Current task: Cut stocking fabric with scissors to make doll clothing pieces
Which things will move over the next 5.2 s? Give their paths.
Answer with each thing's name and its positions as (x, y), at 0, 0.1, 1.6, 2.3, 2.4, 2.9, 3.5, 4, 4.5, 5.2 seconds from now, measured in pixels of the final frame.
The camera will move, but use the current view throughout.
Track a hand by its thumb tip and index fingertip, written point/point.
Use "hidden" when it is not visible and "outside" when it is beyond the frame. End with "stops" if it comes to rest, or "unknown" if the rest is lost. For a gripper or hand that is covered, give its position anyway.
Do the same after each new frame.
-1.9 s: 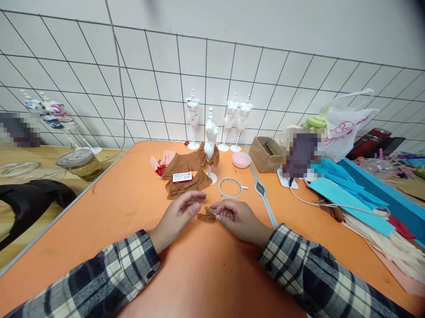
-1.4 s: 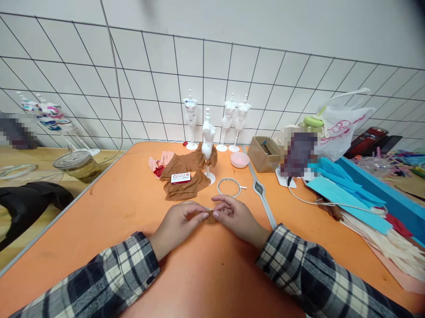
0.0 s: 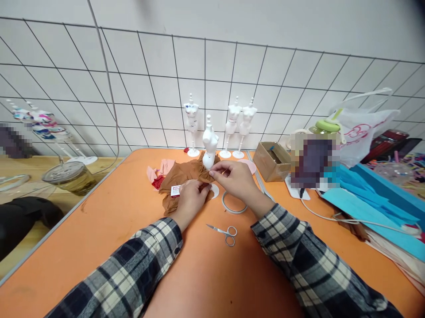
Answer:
small brown fabric piece: (207, 176) (206, 176) (208, 181) (225, 224) (227, 227) (222, 228) (221, 226) (222, 227) (223, 226) (225, 231)
left hand: (209, 186)/(209, 187) (209, 186)/(209, 188) (207, 188)/(209, 191) (205, 191)/(193, 188) (199, 189)/(188, 191) (231, 239)/(232, 240) (230, 230)/(229, 236) (233, 234)/(227, 240) (234, 233)/(233, 236) (230, 226)/(223, 241)
right hand: (212, 173)/(211, 173) (212, 172)/(211, 173) (218, 178)/(220, 180) (238, 231)/(233, 234) (242, 234)/(235, 235) (239, 226)/(233, 222) (233, 229)/(231, 228) (235, 230)/(234, 232) (237, 227)/(237, 229) (236, 227)/(237, 229)

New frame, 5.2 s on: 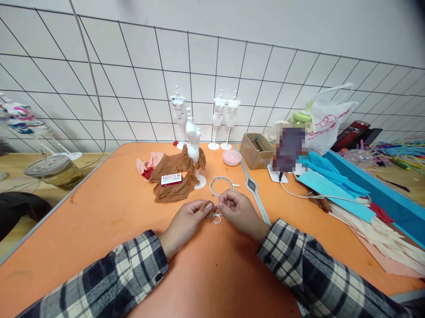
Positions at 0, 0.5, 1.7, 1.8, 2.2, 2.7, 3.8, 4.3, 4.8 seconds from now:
left hand: (214, 204)/(208, 218) (210, 202)/(206, 216) (212, 207)/(213, 206) (212, 207)/(213, 208) (213, 207)/(212, 211) (214, 207)/(213, 211) (210, 204)/(213, 201) (208, 206)/(212, 204) (207, 203)/(210, 203)
right hand: (220, 207)/(221, 207) (222, 197)/(215, 190) (216, 209)/(214, 204) (217, 208)/(215, 201) (215, 209)/(212, 204) (217, 208)/(211, 206) (223, 206)/(209, 201) (224, 207)/(210, 205) (223, 209)/(208, 201)

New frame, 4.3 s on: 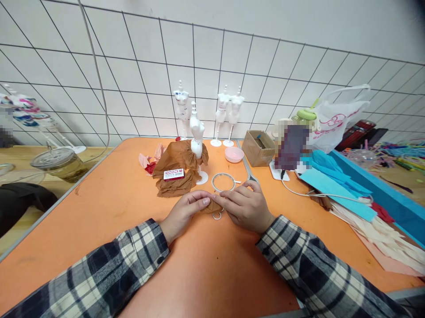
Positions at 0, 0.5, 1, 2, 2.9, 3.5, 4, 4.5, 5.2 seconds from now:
small brown fabric piece: (212, 207) (211, 204) (206, 196) (216, 201) (215, 200) (218, 199) (215, 200) (203, 172) (197, 165)
left hand: (210, 201)/(214, 199) (209, 198)/(212, 198) (205, 192)/(206, 192) (213, 198)/(215, 191) (218, 205)/(213, 197) (217, 202)/(216, 193) (212, 196)/(210, 198) unknown
right hand: (225, 203)/(212, 199) (225, 204)/(210, 196) (224, 203)/(212, 199) (219, 197)/(220, 199) (216, 200)/(216, 200) (221, 194)/(221, 195) (220, 197)/(218, 188) (213, 170)/(212, 170) (201, 159)/(200, 160)

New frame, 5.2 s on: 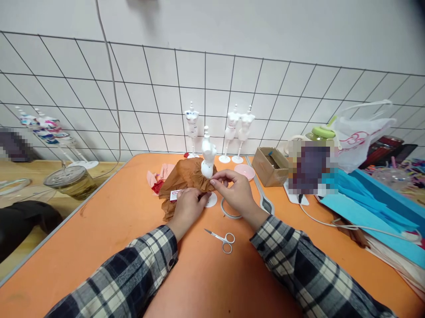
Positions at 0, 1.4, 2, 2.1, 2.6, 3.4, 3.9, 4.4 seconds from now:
white mini mannequin with brown skirt: (208, 164) (213, 170) (216, 172) (217, 172) (221, 172) (212, 171) stops
left hand: (209, 194)/(204, 202) (210, 199)/(208, 205) (208, 200)/(208, 208) (209, 202)/(209, 209) (213, 202)/(210, 210) (212, 205)/(213, 205) (189, 175)/(193, 165) (196, 177)/(201, 166)
right hand: (212, 182)/(211, 182) (214, 186)/(217, 166) (204, 192)/(225, 154) (207, 189)/(222, 154) (212, 186)/(221, 155) (221, 194)/(226, 164) (223, 182)/(224, 161) (221, 184)/(222, 164)

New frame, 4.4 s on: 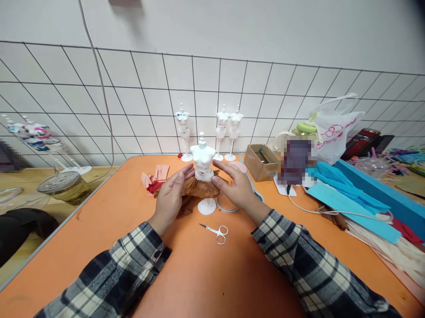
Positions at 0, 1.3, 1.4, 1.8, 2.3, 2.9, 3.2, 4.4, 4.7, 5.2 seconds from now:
white mini mannequin with brown skirt: (203, 170) (205, 171) (204, 172) (206, 172) (203, 172) (195, 171) (194, 171) (194, 175) stops
left hand: (187, 175)/(192, 165) (194, 183)/(195, 173) (197, 185)/(195, 174) (197, 185)/(193, 171) (201, 187)/(196, 173) (207, 182)/(199, 174) (209, 182)/(199, 174) (204, 183)/(193, 161) (199, 184)/(198, 168) unknown
right hand: (211, 180)/(211, 163) (209, 184)/(210, 169) (208, 185)/(209, 173) (209, 184)/(215, 160) (220, 182)/(219, 178) (219, 185)/(217, 183) (216, 189)/(212, 188) (216, 209)/(217, 209) (226, 203)/(221, 192) (223, 212)/(216, 198)

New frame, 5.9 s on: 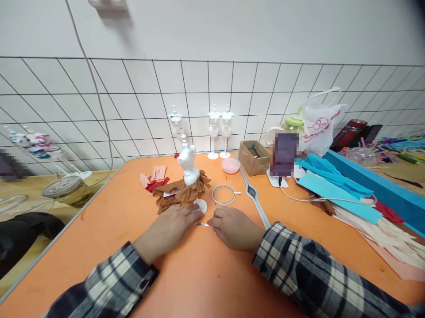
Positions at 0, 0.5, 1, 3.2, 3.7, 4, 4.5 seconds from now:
white mini mannequin with brown skirt: (190, 172) (188, 158) (192, 151) stops
small white scissors: (207, 224) (209, 227) (209, 227) (209, 226) (212, 223) (220, 205) hidden
pale pink stocking fabric piece: (144, 179) (144, 179) (144, 179) (152, 198) (146, 200) (141, 203) (207, 224)
left hand: (192, 222)/(203, 216) (206, 200)/(206, 191) (210, 198)/(212, 188) (153, 182)/(157, 182) unknown
right hand: (216, 228)/(212, 228) (218, 228)/(212, 230) (218, 227)/(211, 228) (217, 228)/(210, 227) (218, 226)/(211, 223) (224, 209)/(218, 206) (208, 218)/(210, 222)

